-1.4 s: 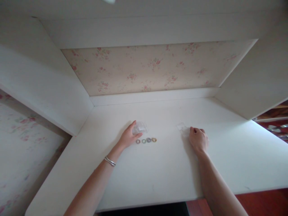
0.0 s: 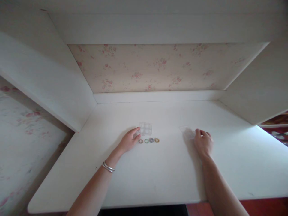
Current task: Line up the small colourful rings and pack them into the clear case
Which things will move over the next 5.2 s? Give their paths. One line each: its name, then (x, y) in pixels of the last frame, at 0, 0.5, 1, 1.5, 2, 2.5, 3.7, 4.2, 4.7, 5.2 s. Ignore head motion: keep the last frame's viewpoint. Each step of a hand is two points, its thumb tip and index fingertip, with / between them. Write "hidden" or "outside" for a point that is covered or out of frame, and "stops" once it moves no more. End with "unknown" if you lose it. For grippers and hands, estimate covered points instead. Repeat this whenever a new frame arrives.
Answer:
left hand: (140, 135)/(141, 128) (141, 138)/(145, 134) (142, 139)/(146, 133) (142, 139)/(146, 133) (142, 144)/(144, 143) (142, 140)/(142, 141) (140, 124)/(141, 125) (138, 137)/(140, 138) (138, 137)/(139, 138) (140, 142)/(142, 141)
right hand: (198, 130)/(195, 131) (196, 130)/(194, 131) (195, 130)/(193, 131) (195, 130)/(193, 130) (193, 129)/(191, 130) (161, 135)/(160, 136) (143, 143)/(141, 142) (143, 142)/(141, 142) (142, 143)/(140, 143) (146, 139)/(144, 139)

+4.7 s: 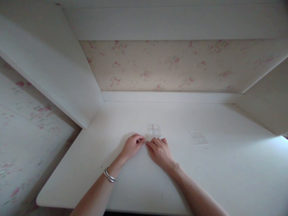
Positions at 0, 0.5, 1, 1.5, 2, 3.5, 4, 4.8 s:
small pink ring: hidden hidden hidden (146, 143) (146, 143) (146, 143) (153, 137) (152, 127)
left hand: (145, 139)/(146, 140) (147, 145)/(149, 143) (146, 145)/(148, 145) (144, 139)/(145, 139) (144, 137)/(145, 138) (140, 136)/(142, 137) (145, 144)/(147, 144) (144, 145)/(145, 147)
right hand: (149, 146)/(147, 145) (154, 143)/(152, 142) (157, 129)/(155, 129) (158, 125)/(157, 125) (166, 134)/(163, 134) (149, 145)/(147, 145) (154, 139)/(152, 139) (162, 129)/(161, 130)

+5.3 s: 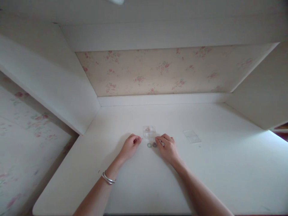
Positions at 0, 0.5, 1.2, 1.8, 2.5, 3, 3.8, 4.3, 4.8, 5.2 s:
small green ring: (149, 145) (149, 145) (149, 145) (151, 145) (151, 146) (149, 147) (148, 147) (153, 137) (148, 136) (148, 136)
left hand: (141, 139)/(141, 141) (147, 126)/(148, 127) (147, 144)/(148, 146) (149, 148)/(150, 147) (149, 147)/(151, 148) (146, 139)/(147, 140) (144, 142)/(146, 141) (147, 149)/(149, 149) (147, 149)/(148, 152) (146, 145)/(147, 147)
right hand: (157, 139)/(155, 139) (159, 139)/(157, 139) (158, 143)/(156, 142) (156, 144)/(154, 145) (155, 145)/(153, 146) (153, 149)/(151, 149) (152, 149)/(151, 150) (154, 139)/(152, 138) (152, 132)/(151, 133) (162, 137)/(161, 137)

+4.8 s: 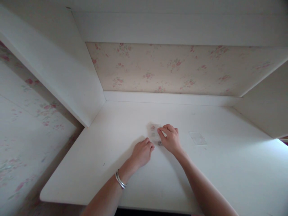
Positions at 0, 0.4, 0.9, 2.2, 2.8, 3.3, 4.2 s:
left hand: (153, 147)/(153, 150) (153, 143)/(153, 145) (153, 132)/(155, 133) (153, 143)/(155, 143) (153, 143)/(155, 144) (156, 143)/(157, 143) (161, 145)/(162, 145)
right hand: (159, 131)/(158, 131) (170, 136)/(167, 136) (171, 136)/(168, 135) (163, 143)/(161, 143) (166, 133)/(164, 132) (172, 133)/(169, 133) (174, 129)/(171, 129)

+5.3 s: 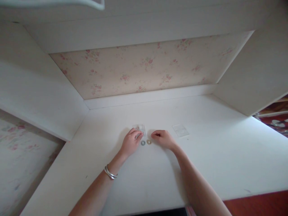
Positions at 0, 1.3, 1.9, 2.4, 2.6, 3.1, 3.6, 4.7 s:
left hand: (142, 134)/(143, 135) (131, 140)/(133, 140) (130, 142)/(133, 141) (132, 143)/(135, 144) (132, 143)/(135, 144) (133, 143)/(135, 145) (133, 144)/(135, 145) (140, 147)/(143, 144)
right hand: (153, 136)/(151, 138) (151, 140)/(150, 142) (139, 125)/(139, 127) (147, 136)/(147, 138) (144, 144)/(142, 145) (143, 145)/(141, 146) (142, 144)/(141, 146) (145, 138)/(143, 138)

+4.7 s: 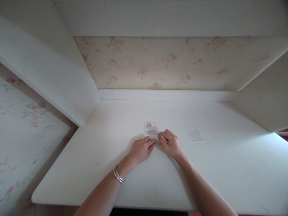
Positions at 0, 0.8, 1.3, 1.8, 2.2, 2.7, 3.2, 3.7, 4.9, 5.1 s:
small blue ring: hidden hidden (155, 143) (155, 143) (155, 143) (154, 143) (154, 143) (156, 128) (153, 132) (153, 132)
left hand: (154, 145)/(157, 142) (154, 144)/(155, 146) (153, 136)/(154, 137) (154, 131)/(155, 131) (151, 141)/(153, 142) (153, 145)/(154, 146) (153, 144)/(153, 145) (156, 130)/(156, 131) (156, 145)/(157, 146) (157, 146)/(159, 144)
right hand: (160, 137)/(157, 136) (162, 132)/(159, 132) (161, 137)/(158, 138) (158, 145)/(155, 147) (160, 137)/(157, 137) (163, 131)/(160, 129) (164, 136)/(161, 138) (163, 145)/(162, 146) (160, 140)/(160, 143) (161, 141)/(160, 144)

